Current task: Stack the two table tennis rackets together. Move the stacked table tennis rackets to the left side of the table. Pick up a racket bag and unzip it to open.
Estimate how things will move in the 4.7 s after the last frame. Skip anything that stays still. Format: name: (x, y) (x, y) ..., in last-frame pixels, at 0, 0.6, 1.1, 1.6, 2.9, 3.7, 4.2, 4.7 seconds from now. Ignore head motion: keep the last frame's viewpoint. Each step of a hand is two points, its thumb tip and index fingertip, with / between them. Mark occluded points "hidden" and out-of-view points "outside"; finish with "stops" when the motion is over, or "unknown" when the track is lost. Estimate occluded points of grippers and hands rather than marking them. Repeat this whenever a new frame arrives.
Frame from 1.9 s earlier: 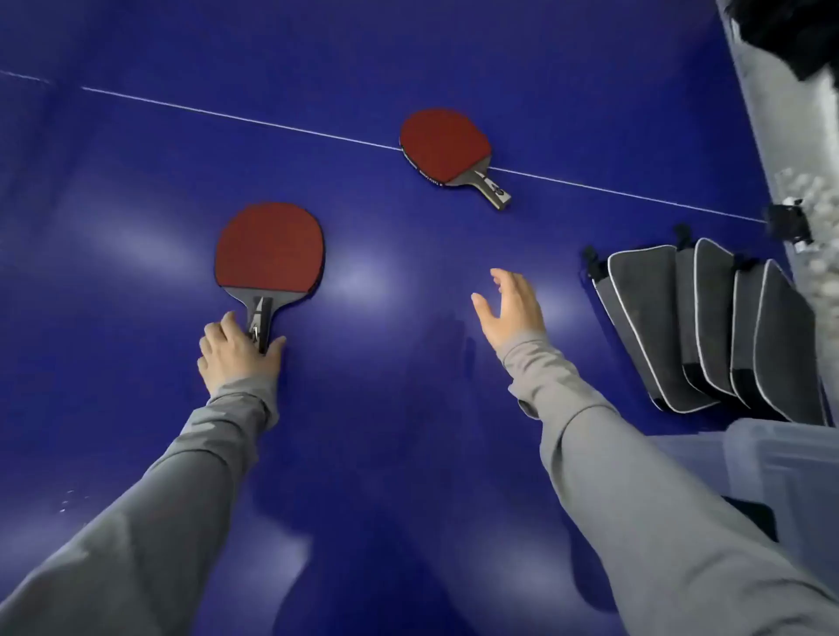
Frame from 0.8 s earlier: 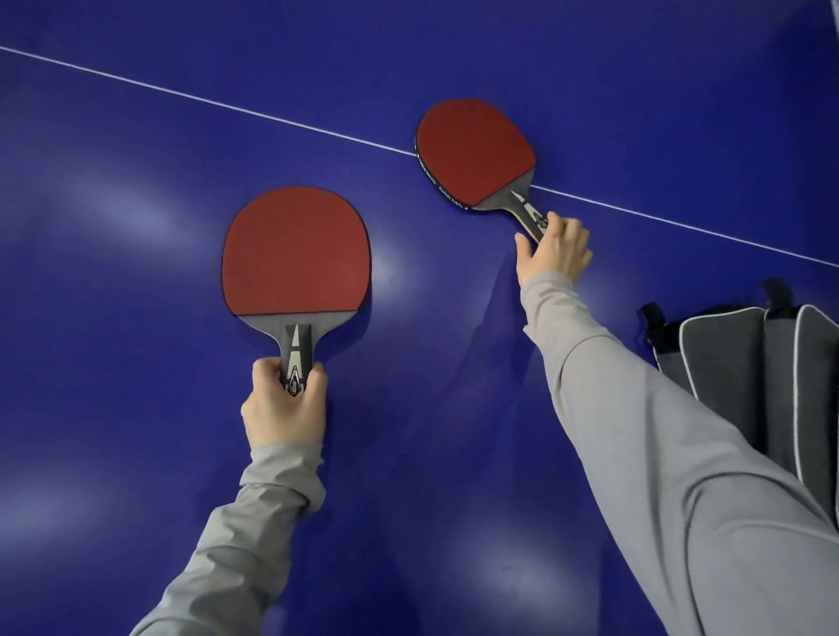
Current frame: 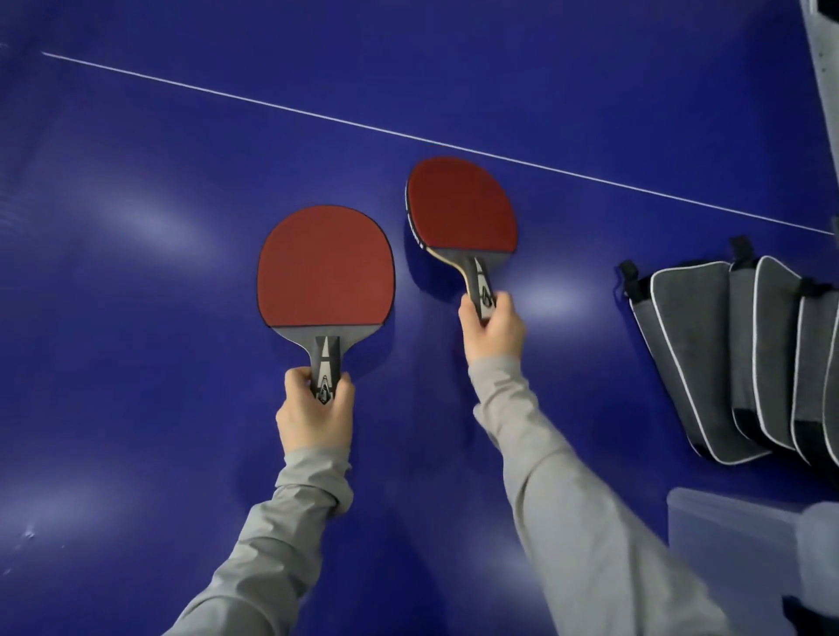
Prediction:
red table tennis racket: (325, 279) (389, 381) (352, 390) (349, 383) (6, 442) outside outside outside
red table tennis racket: (464, 218) (493, 390) (420, 398) (417, 395) outside outside outside outside
left hand: (340, 372)/(321, 379) (417, 487)/(402, 502) (398, 477)/(421, 496) (441, 486)/(412, 488) outside outside outside/(53, 559) outside/(411, 608)
right hand: (465, 298)/(481, 308) (475, 502)/(492, 507) (406, 511)/(435, 505) (411, 551)/(446, 506) (214, 569)/(245, 520) (194, 607)/(237, 549) outside/(316, 607) outside

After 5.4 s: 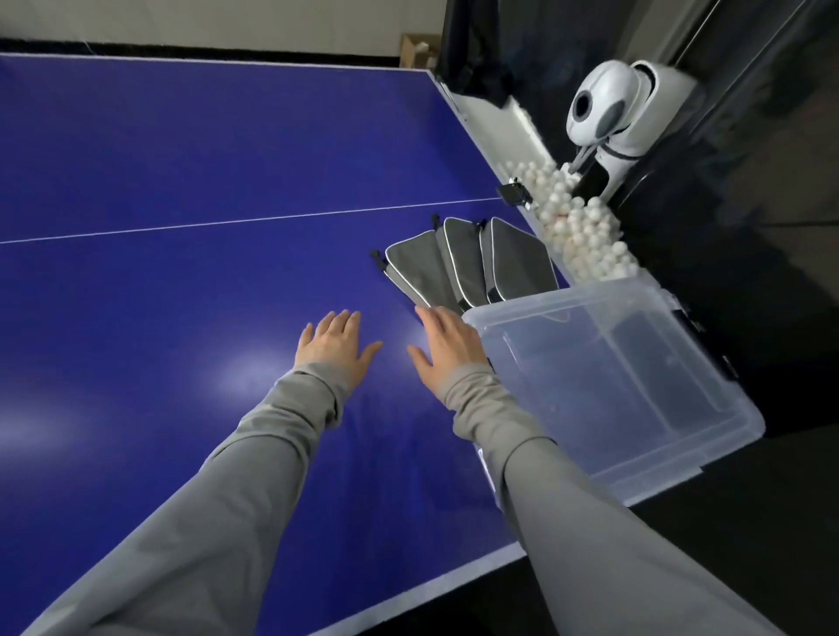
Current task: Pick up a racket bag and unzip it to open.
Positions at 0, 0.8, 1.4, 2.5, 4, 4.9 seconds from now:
gray zippered racket bag: (520, 262) (520, 262) (520, 277) (347, 241) outside (53, 499)
left hand: (376, 340)/(353, 307) (503, 255)/(472, 246) (511, 261)/(475, 256) (319, 248)/(296, 221) outside outside
right hand: (411, 342)/(420, 302) (554, 265)/(560, 253) (533, 278)/(544, 280) (404, 260)/(409, 226) (6, 424)/outside (173, 348)/(161, 341)

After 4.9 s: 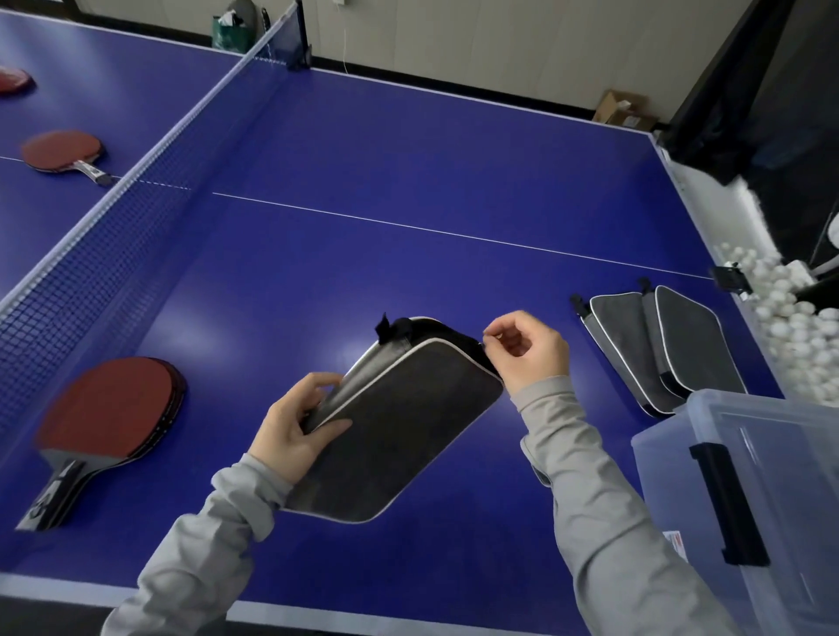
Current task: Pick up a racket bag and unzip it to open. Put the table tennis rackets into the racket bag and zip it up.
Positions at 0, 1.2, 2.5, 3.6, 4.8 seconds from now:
gray zippered racket bag: (393, 422) (385, 347) (418, 433) (409, 431) (374, 448)
left hand: (352, 420)/(349, 386) (335, 348)/(310, 343) (370, 424)/(360, 407) (369, 440)/(361, 415) (331, 470)/(318, 420)
right hand: (487, 338)/(488, 331) (487, 442)/(491, 439) (505, 431)/(490, 424) (474, 440)/(472, 427) (422, 480)/(432, 440)

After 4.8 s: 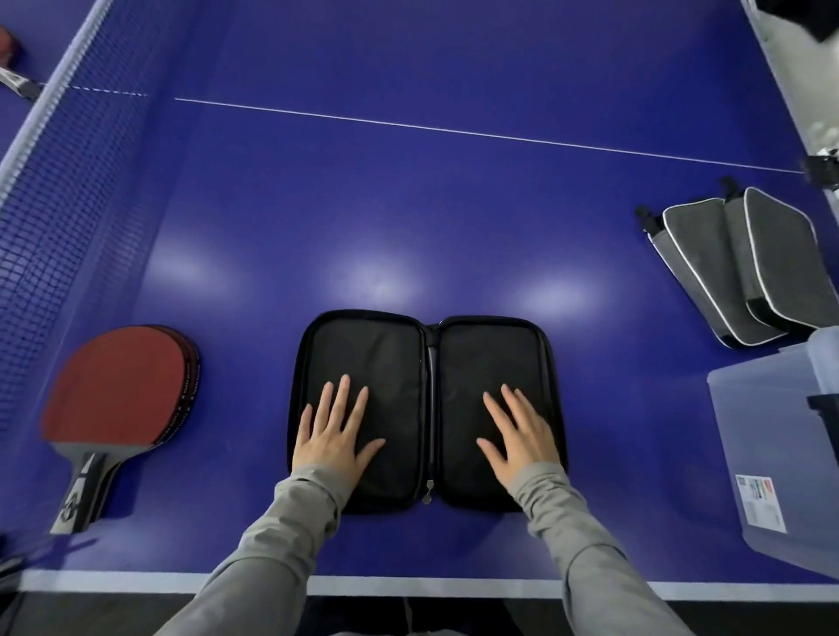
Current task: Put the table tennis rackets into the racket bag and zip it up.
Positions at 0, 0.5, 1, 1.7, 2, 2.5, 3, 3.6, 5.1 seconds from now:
red table tennis racket: (123, 405) (123, 405) (136, 401) (332, 367) (462, 381) (487, 379) (487, 382) hidden hidden
red table tennis racket: (113, 397) (113, 397) (126, 397) (328, 364) (462, 378) (490, 376) (489, 379) (493, 382) hidden
gray zippered racket bag: (427, 409) (426, 412) (426, 412) (426, 412) (426, 412) (426, 412) (426, 412) (429, 408) (506, 406)
left hand: (382, 435)/(360, 382) (228, 427)/(185, 386) (121, 489)/(84, 491) (341, 455)/(323, 456) (467, 457)/(447, 453) (508, 450)/(485, 449) (520, 441)/(475, 445) (313, 454)/(288, 459) (474, 387)/(443, 385)
right hand: (482, 438)/(489, 394) (466, 423)/(482, 384) (494, 439)/(514, 402) (537, 443)/(557, 407) (546, 447)/(563, 408) (552, 456)/(562, 410) (553, 457)/(561, 412) (557, 460)/(566, 413) (551, 426)/(566, 400)

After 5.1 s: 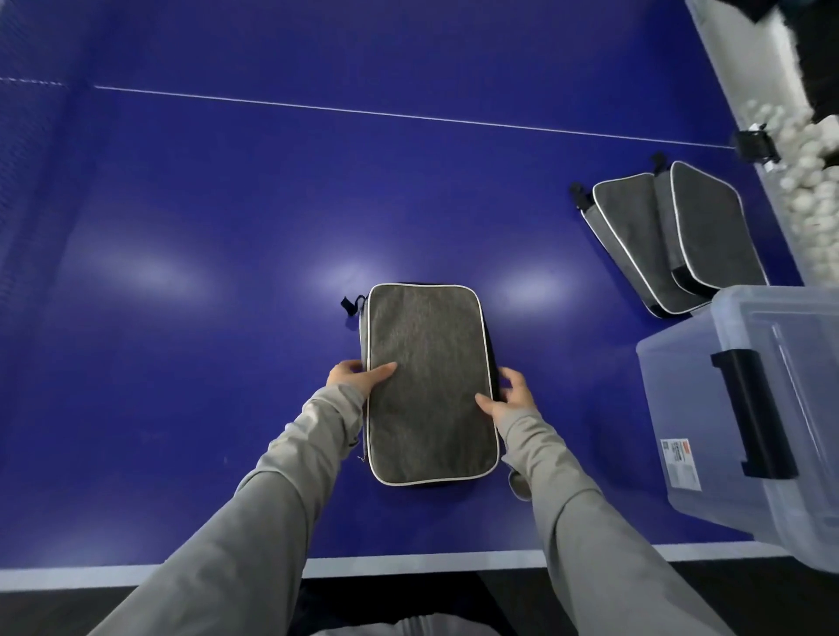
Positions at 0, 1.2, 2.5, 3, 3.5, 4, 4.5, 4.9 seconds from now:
gray zippered racket bag: (430, 383) (380, 312) (362, 311) (378, 328) (380, 345) (397, 374) (388, 391) (370, 401)
left hand: (396, 365)/(371, 366) (369, 320)/(353, 330) (350, 313)/(329, 322) (337, 324)/(323, 323) (330, 338)/(327, 313) (349, 381)/(347, 330) (355, 393)/(355, 344) (364, 387)/(372, 342)
right hand: (475, 400)/(493, 376) (468, 408)/(486, 408) (468, 409)/(473, 421) (521, 366)/(523, 371) (495, 339)/(497, 340) (514, 300)/(516, 296) (522, 274)/(520, 268) (481, 263)/(480, 258)

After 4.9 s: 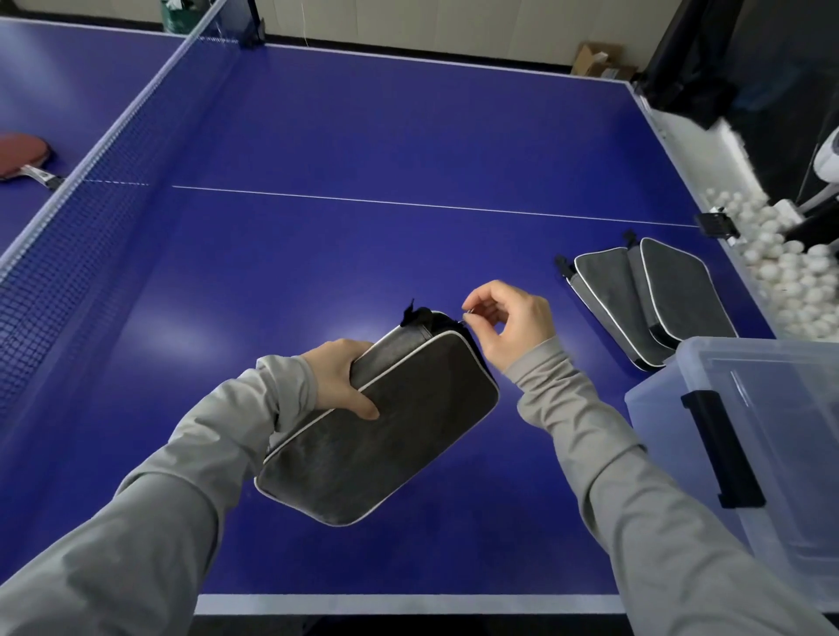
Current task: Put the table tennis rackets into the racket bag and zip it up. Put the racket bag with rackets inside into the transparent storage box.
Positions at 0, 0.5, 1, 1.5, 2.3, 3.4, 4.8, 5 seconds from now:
gray zippered racket bag: (383, 422) (381, 426) (291, 437) (120, 458) (111, 463) hidden hidden hidden
transparent lidded storage box: (754, 462) (754, 462) (754, 462) (754, 462) (754, 462) (754, 462) outside outside
left hand: (378, 415)/(386, 377) (381, 415)/(388, 382) (265, 411)/(246, 376) (93, 434)/(88, 406) (189, 410)/(185, 370) (761, 550)/(724, 479) (772, 457)/(715, 436) (796, 466)/(719, 440)
right hand: (471, 313)/(470, 309) (457, 324)/(456, 321) (466, 357)/(460, 341) (409, 410)/(403, 396) (386, 463)/(401, 429) outside outside outside

